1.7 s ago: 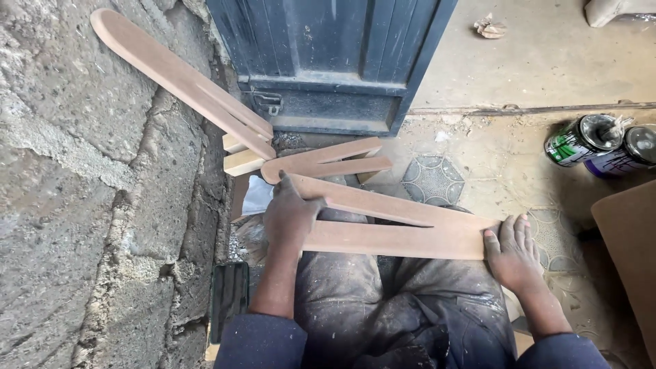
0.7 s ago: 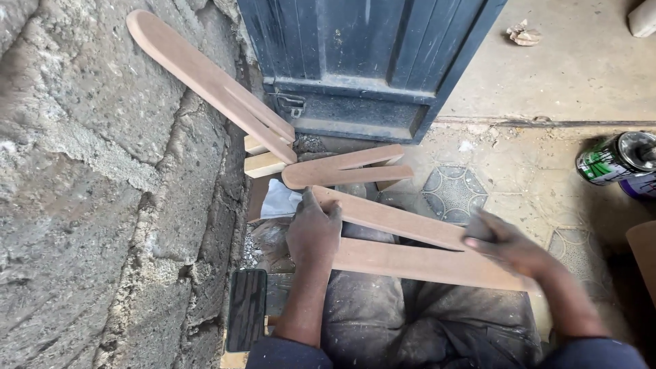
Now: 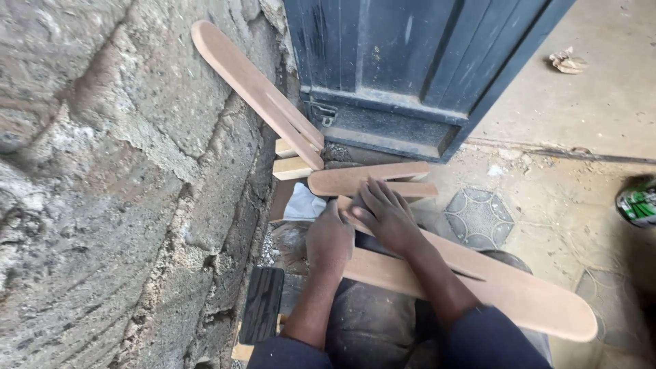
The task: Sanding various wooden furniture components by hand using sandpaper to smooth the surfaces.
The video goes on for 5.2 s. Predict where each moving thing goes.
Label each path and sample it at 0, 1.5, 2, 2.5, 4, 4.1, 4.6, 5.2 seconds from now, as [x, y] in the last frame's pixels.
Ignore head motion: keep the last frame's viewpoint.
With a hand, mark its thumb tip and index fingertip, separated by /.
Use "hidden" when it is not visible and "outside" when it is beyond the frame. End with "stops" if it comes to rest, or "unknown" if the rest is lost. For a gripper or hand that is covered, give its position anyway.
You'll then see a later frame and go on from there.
forked wooden furniture piece: [458, 272] [447, 267] [451, 265] [453, 267] [451, 262] [450, 263] [449, 263] [441, 260]
small sheet of sandpaper: [371, 202] [377, 219] [515, 270] [518, 285] [564, 299] [551, 291] [567, 306] [585, 323]
left hand: [343, 215]/[336, 205] [349, 203]/[346, 200] [375, 227]/[363, 205] [463, 273]/[456, 247] [445, 232]/[434, 227] [446, 230]/[434, 228] [448, 244]/[436, 227] [496, 286]/[471, 240]
right hand: [349, 212]/[361, 187] [342, 237]/[345, 207] [490, 279]/[510, 255] [512, 301]/[507, 269] [536, 293]/[567, 279] [514, 283]/[547, 269] [533, 273]/[557, 265] [615, 307]/[595, 305]

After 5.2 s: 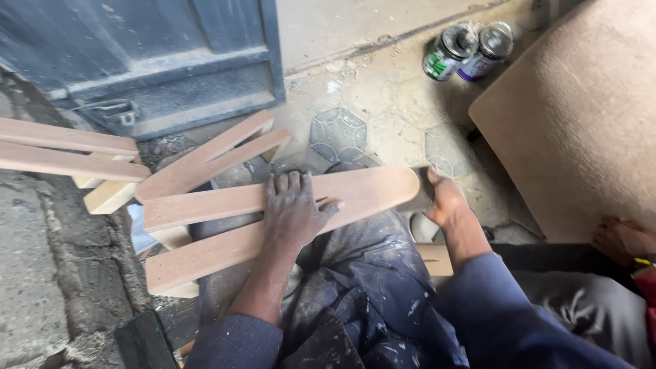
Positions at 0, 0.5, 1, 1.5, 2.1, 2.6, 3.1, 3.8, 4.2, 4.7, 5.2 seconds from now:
forked wooden furniture piece: [287, 210] [280, 212] [282, 211] [280, 211] [276, 214] [290, 208] [290, 210] [293, 210] [301, 207] stops
small sheet of sandpaper: [422, 191] [416, 189] [388, 174] [311, 175] [359, 175] [392, 174] [311, 192] [308, 201] [316, 198] [314, 199] [308, 229]
left hand: [340, 206]/[305, 176] [362, 220]/[326, 174] [249, 189]/[242, 185] [259, 198]/[252, 223] [271, 211]/[263, 234] [268, 201]/[259, 223] [284, 212]/[280, 212] [281, 246]/[268, 213] [297, 238]/[285, 208] [229, 213]/[227, 216] [245, 206]/[244, 191]
right hand: [432, 167]/[424, 172] [429, 165]/[417, 173] [383, 167]/[387, 155] [290, 187]/[294, 160] [268, 187]/[279, 160] [379, 171]/[393, 153] [297, 199]/[312, 172] [291, 212]/[303, 178] [301, 208]/[315, 175] [301, 211]/[313, 177] [321, 251]/[292, 219]

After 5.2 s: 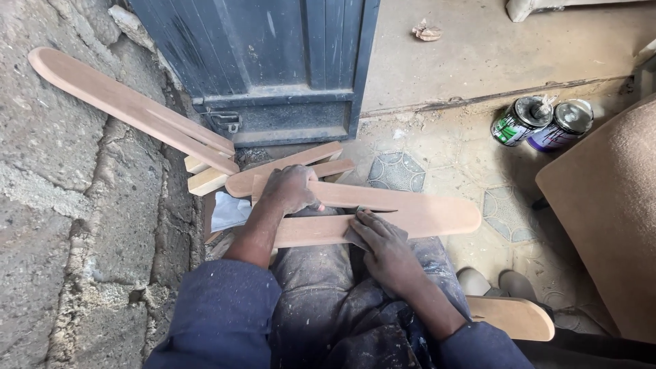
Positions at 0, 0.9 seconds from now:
forked wooden furniture piece: [361, 211] [389, 198]
small sheet of sandpaper: [364, 232] [388, 217]
left hand: [314, 203]/[314, 191] [342, 183]/[344, 180]
right hand: [372, 254]/[352, 220] [391, 239]/[385, 207]

